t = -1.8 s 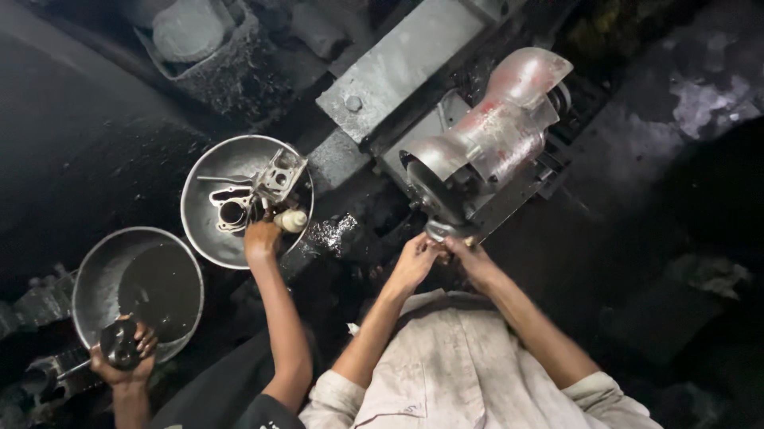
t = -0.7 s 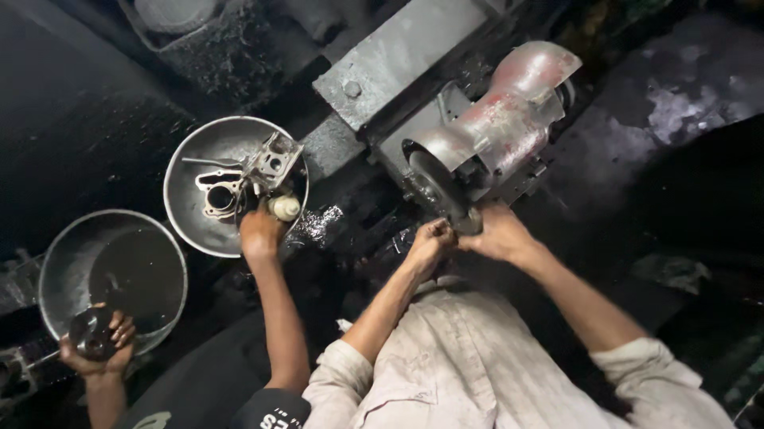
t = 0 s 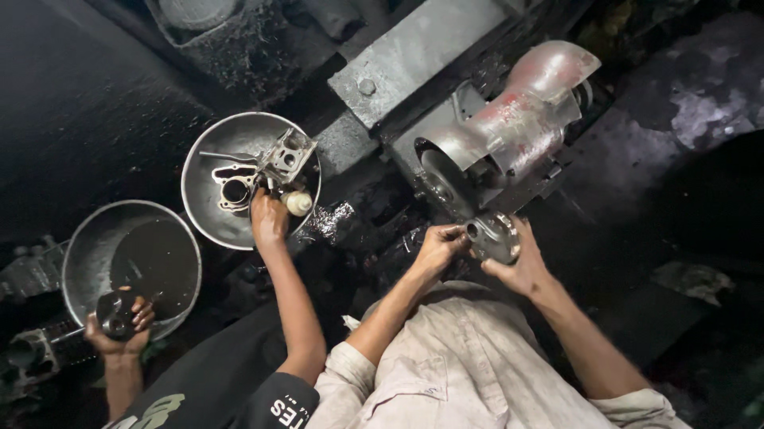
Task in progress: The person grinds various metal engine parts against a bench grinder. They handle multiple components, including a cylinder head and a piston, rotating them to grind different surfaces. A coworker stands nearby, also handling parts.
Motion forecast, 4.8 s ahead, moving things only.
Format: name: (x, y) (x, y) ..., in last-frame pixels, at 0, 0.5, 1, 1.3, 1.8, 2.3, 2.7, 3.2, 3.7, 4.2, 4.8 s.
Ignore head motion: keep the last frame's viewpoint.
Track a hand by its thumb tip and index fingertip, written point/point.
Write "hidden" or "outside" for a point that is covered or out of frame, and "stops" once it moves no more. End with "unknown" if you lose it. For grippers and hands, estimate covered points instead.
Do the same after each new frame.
steel crankshaft half (disc with shaft): (493, 237) (496, 245) (491, 223) (471, 228) (485, 234) (478, 228) (495, 265) (469, 223) (476, 222) (513, 230) (460, 233)
left hand: (469, 235)/(477, 231) (477, 255)/(480, 250) (474, 224)/(482, 222) (457, 235)/(462, 235) (473, 233)/(471, 232) (471, 223)/(470, 226) (473, 281)/(484, 249) (461, 230)/(457, 216) (465, 227)/(462, 212) (499, 235)/(492, 222) (441, 241)/(455, 244)
right hand: (483, 264)/(504, 211) (495, 257)/(496, 230) (501, 226)/(497, 218) (483, 234)/(475, 232) (494, 238)/(475, 232) (497, 227)/(474, 223) (512, 230)/(484, 266) (508, 200)/(461, 228) (518, 199)/(471, 224) (551, 210)/(505, 231) (478, 234)/(451, 243)

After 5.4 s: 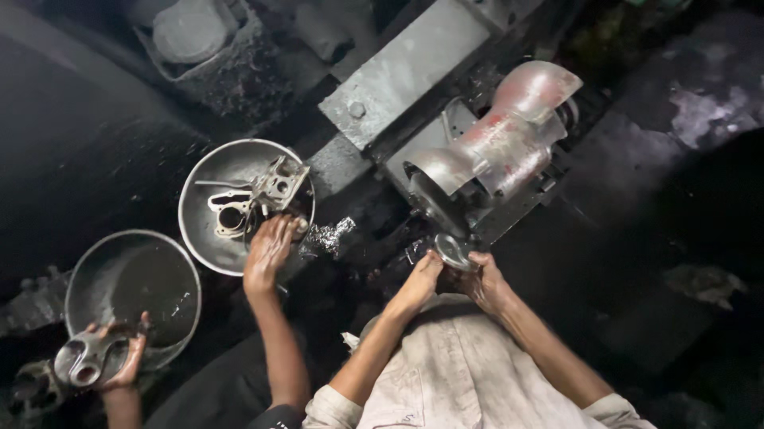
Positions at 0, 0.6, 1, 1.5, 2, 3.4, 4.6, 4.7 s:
steel crankshaft half (disc with shaft): (455, 253) (443, 248) (432, 245) (498, 251) (453, 258) (476, 257) (489, 266) (492, 254)
left hand: (441, 256)/(450, 254) (434, 254)/(447, 253) (409, 248)/(433, 252) (464, 259)/(476, 247) (435, 276)/(441, 251) (459, 257)/(464, 255) (459, 267)/(466, 258) (464, 266)/(470, 259)
right hand: (472, 251)/(446, 254) (465, 252)/(444, 254) (448, 246)/(416, 251) (489, 271)/(490, 251) (449, 277)/(451, 258) (457, 277)/(479, 240) (479, 288)/(480, 254) (477, 271)/(480, 247)

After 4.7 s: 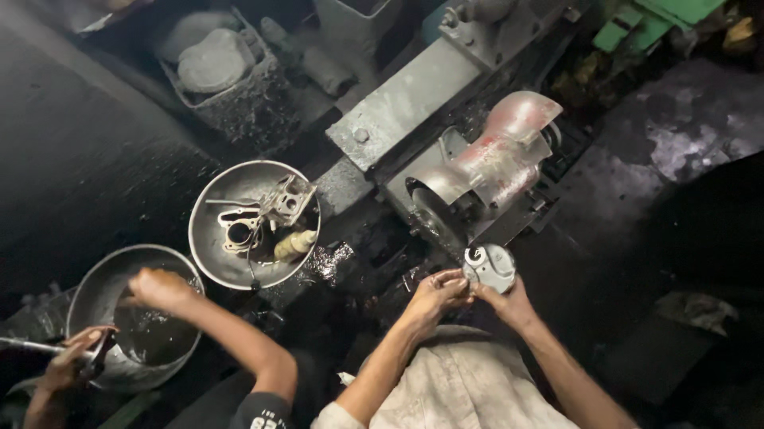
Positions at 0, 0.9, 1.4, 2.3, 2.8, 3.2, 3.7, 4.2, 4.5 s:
steel crankshaft half (disc with shaft): (489, 268) (475, 248) (476, 257) (468, 255) (472, 257) (473, 282) (456, 260) (437, 263) (446, 253)
left hand: (462, 279)/(468, 272) (454, 257)/(460, 250) (456, 260)/(463, 251) (452, 256)/(458, 255) (459, 256)/(466, 261) (461, 290)/(466, 259) (441, 277)/(437, 259) (430, 271)/(439, 265) (437, 261)/(444, 270)
right hand: (475, 284)/(478, 262) (460, 263)/(474, 236) (453, 265)/(475, 249) (493, 251)/(461, 255) (496, 248)/(463, 258) (511, 236)/(464, 275) (457, 270)/(458, 265) (451, 259)/(452, 287) (458, 250)/(461, 274)

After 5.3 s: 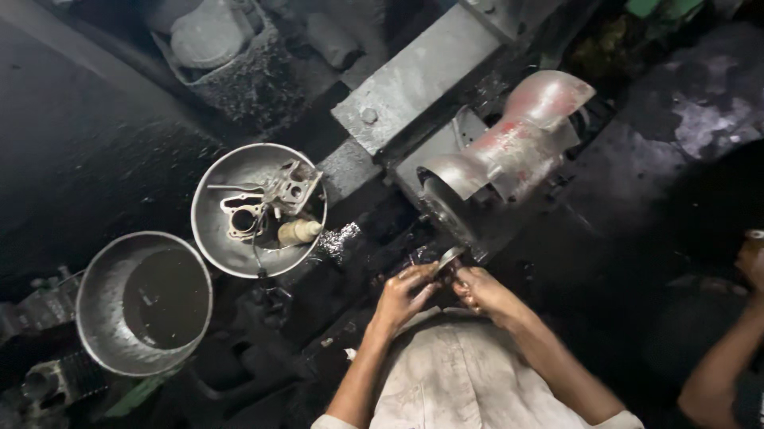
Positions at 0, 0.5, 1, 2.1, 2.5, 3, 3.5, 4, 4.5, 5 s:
steel crankshaft half (disc with shaft): (445, 265) (454, 256) (446, 267) (454, 251) (446, 264) (444, 255) (451, 255) (455, 252) (442, 260) (444, 252)
left hand: (436, 285)/(437, 272) (451, 262)/(447, 255) (444, 289)/(437, 265) (457, 252)/(444, 250) (451, 278)/(447, 260) (445, 266)/(439, 268) (457, 253)/(446, 255) (463, 252)/(448, 255) (440, 279)/(436, 267) (444, 262)/(432, 267)
right hand: (456, 264)/(466, 290) (469, 257)/(468, 271) (464, 261)/(460, 289) (466, 262)/(465, 269) (465, 266)/(460, 279) (462, 262)/(457, 275) (465, 265)/(461, 275) (469, 260)/(466, 277) (462, 266)/(455, 280) (463, 265)/(458, 271)

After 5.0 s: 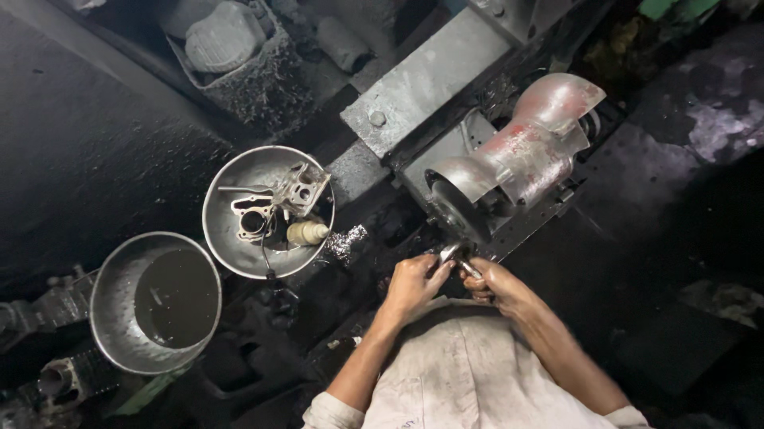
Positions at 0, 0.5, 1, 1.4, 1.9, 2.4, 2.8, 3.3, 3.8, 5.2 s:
steel crankshaft half (disc with shaft): (450, 256) (466, 255) (456, 263) (461, 258) (459, 264) (454, 259) (457, 251) (454, 260) (460, 257) (454, 252)
left hand: (450, 266)/(437, 270) (467, 255)/(449, 259) (451, 278)/(448, 260) (451, 268)/(447, 260) (456, 276)/(451, 261) (456, 267)/(442, 267) (462, 256)/(449, 253) (451, 271)/(447, 263) (465, 261)/(459, 247) (443, 250)/(456, 255)
right hand: (470, 269)/(464, 276) (477, 268)/(472, 274) (472, 268)/(465, 284) (475, 263)/(467, 282) (476, 264)/(469, 285) (471, 272)/(465, 278) (469, 275)/(462, 280) (467, 277)/(464, 283) (472, 275)/(470, 275) (469, 255)/(466, 249)

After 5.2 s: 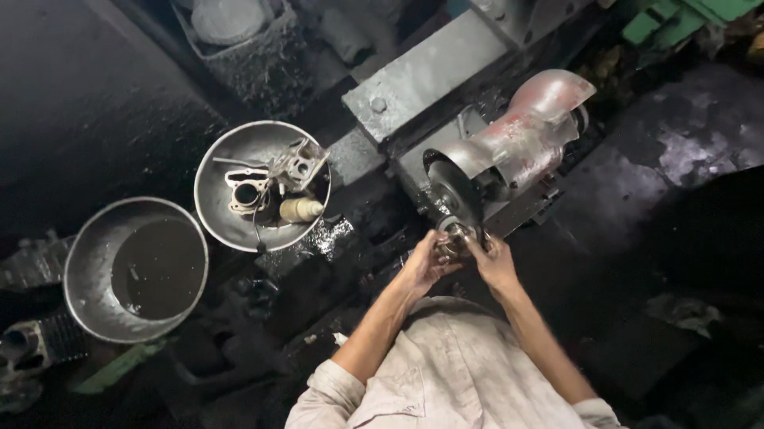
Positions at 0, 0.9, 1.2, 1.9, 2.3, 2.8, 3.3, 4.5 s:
left hand: (443, 234)/(454, 240) (436, 217)/(459, 228) (435, 216)/(457, 228) (440, 235)/(452, 245) (447, 222)/(469, 234) (445, 227)/(462, 236) (443, 227)/(463, 236) (431, 227)/(455, 231)
right hand: (467, 240)/(464, 235) (463, 241)/(463, 229) (464, 245)/(466, 236) (468, 253)/(469, 237) (479, 246)/(480, 226) (480, 249)/(481, 229) (484, 251)/(482, 232) (465, 247)/(462, 232)

